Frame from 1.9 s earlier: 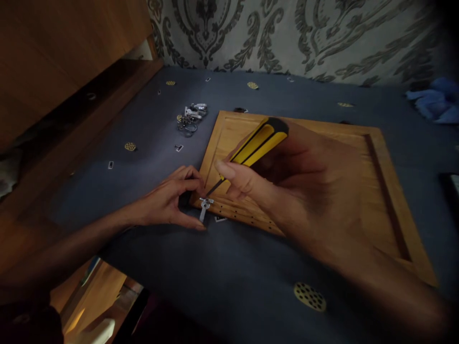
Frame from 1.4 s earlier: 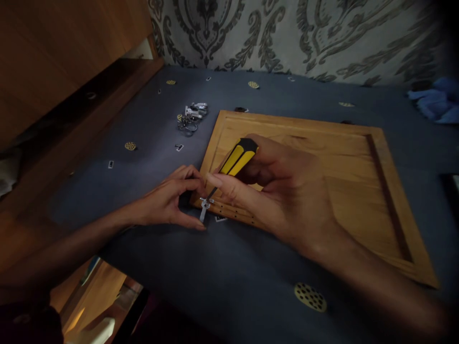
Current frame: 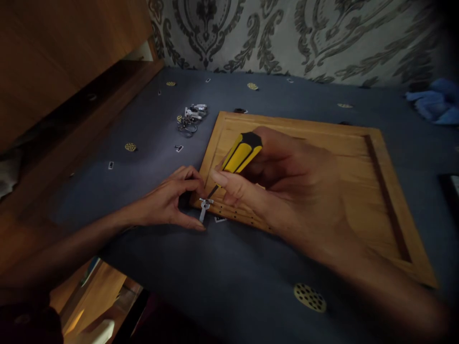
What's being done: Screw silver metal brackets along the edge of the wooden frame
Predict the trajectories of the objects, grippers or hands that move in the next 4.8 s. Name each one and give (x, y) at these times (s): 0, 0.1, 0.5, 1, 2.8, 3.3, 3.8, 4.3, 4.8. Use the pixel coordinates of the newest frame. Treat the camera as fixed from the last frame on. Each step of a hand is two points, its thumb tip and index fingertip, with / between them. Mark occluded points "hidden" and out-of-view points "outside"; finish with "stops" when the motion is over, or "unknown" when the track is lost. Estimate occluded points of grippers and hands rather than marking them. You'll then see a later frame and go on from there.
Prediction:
yellow and black screwdriver: (235, 161) (232, 162) (227, 166) (226, 169) (236, 166) (233, 171) (230, 175) (240, 164) (235, 169)
right hand: (192, 177)/(230, 180) (193, 181)/(223, 181) (195, 184)/(224, 183) (192, 189)/(221, 188) (205, 174)/(229, 187) unknown

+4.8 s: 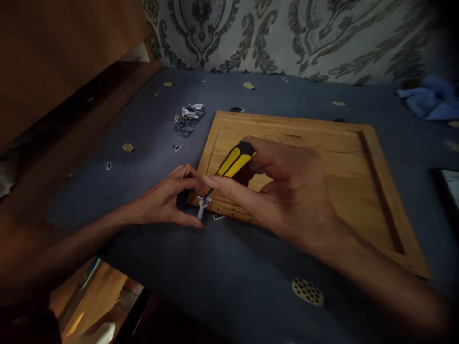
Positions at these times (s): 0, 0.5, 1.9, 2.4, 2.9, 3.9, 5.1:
yellow and black screwdriver: (230, 165) (227, 167) (236, 164) (224, 165) (226, 166) (244, 157) (243, 164)
left hand: (208, 228)/(202, 200) (208, 229)/(202, 202) (192, 207)/(194, 194) (191, 208)/(194, 192) (198, 208)/(198, 194) (206, 223)/(201, 199) (209, 226)/(203, 201)
right hand: (196, 177)/(228, 189) (196, 181)/(222, 185) (222, 163)/(230, 152) (216, 171)/(223, 157) (219, 172)/(226, 158) (230, 159)/(231, 148) (227, 165)/(233, 172)

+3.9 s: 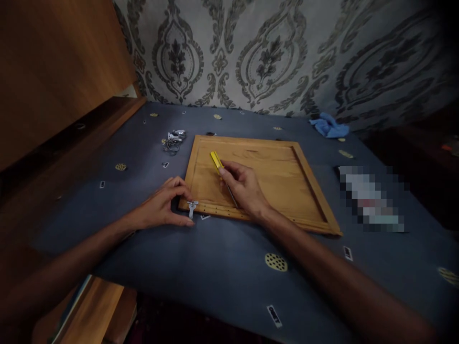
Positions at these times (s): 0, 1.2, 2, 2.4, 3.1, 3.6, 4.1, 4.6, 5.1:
yellow and black screwdriver: (220, 169) (216, 169) (196, 173) (189, 172) (206, 161) (203, 167) (198, 172) (208, 161) (204, 168)
right hand: (210, 171)/(210, 164) (206, 170)/(211, 176) (182, 178)/(195, 185) (179, 175)/(193, 186) (186, 168)/(213, 175) (184, 178)/(204, 181) (184, 184)/(197, 188) (185, 171)/(212, 178) (185, 180)/(201, 184)

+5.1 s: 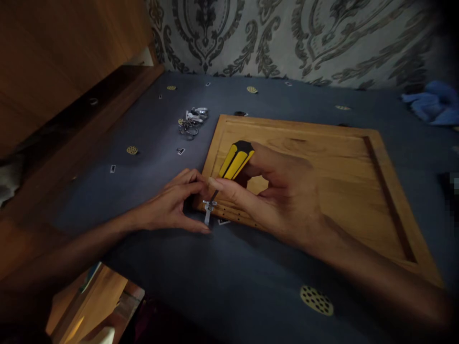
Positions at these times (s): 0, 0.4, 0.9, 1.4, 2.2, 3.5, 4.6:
yellow and black screwdriver: (232, 165) (225, 170) (272, 143) (235, 164) (227, 173) (226, 174) (240, 163)
right hand: (202, 182)/(225, 188) (203, 191)/(212, 195) (214, 159)/(259, 173) (201, 185)/(226, 186) (197, 187)/(232, 192) (202, 188)/(227, 191) (205, 176)/(241, 187)

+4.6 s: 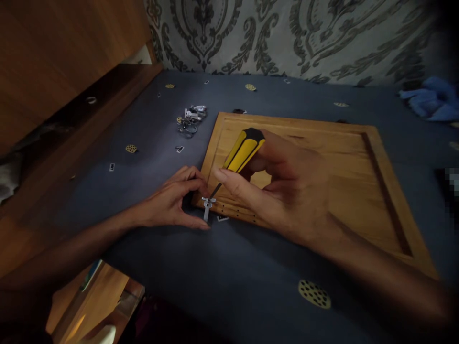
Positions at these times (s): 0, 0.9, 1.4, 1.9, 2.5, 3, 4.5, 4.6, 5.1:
yellow and black screwdriver: (237, 158) (226, 169) (261, 148) (236, 162) (229, 170) (227, 170) (230, 166) (228, 168) (225, 174)
right hand: (203, 171)/(239, 181) (201, 187)/(217, 190) (208, 170)/(250, 174) (200, 177)/(226, 182) (198, 184)/(222, 191) (203, 189)/(227, 192) (197, 177)/(221, 184) (196, 181)/(215, 184) (194, 187)/(225, 194)

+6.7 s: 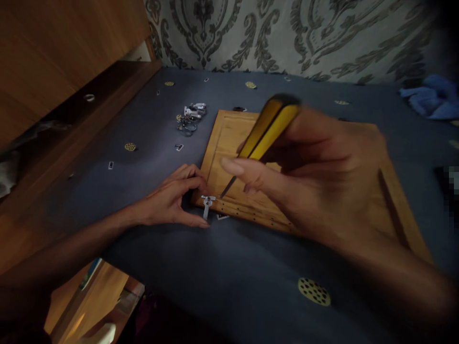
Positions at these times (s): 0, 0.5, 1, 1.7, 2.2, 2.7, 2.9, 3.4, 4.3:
yellow and black screwdriver: (258, 140) (232, 158) (229, 163) (230, 169) (233, 163) (227, 167) (226, 167) (231, 170) (230, 166)
right hand: (207, 165)/(246, 175) (197, 180)/(217, 179) (196, 183)/(214, 182) (201, 176)/(225, 190) (203, 175)/(224, 186) (200, 179)/(215, 184) (201, 183)/(208, 180) (199, 184)/(236, 190) (196, 181)/(224, 185)

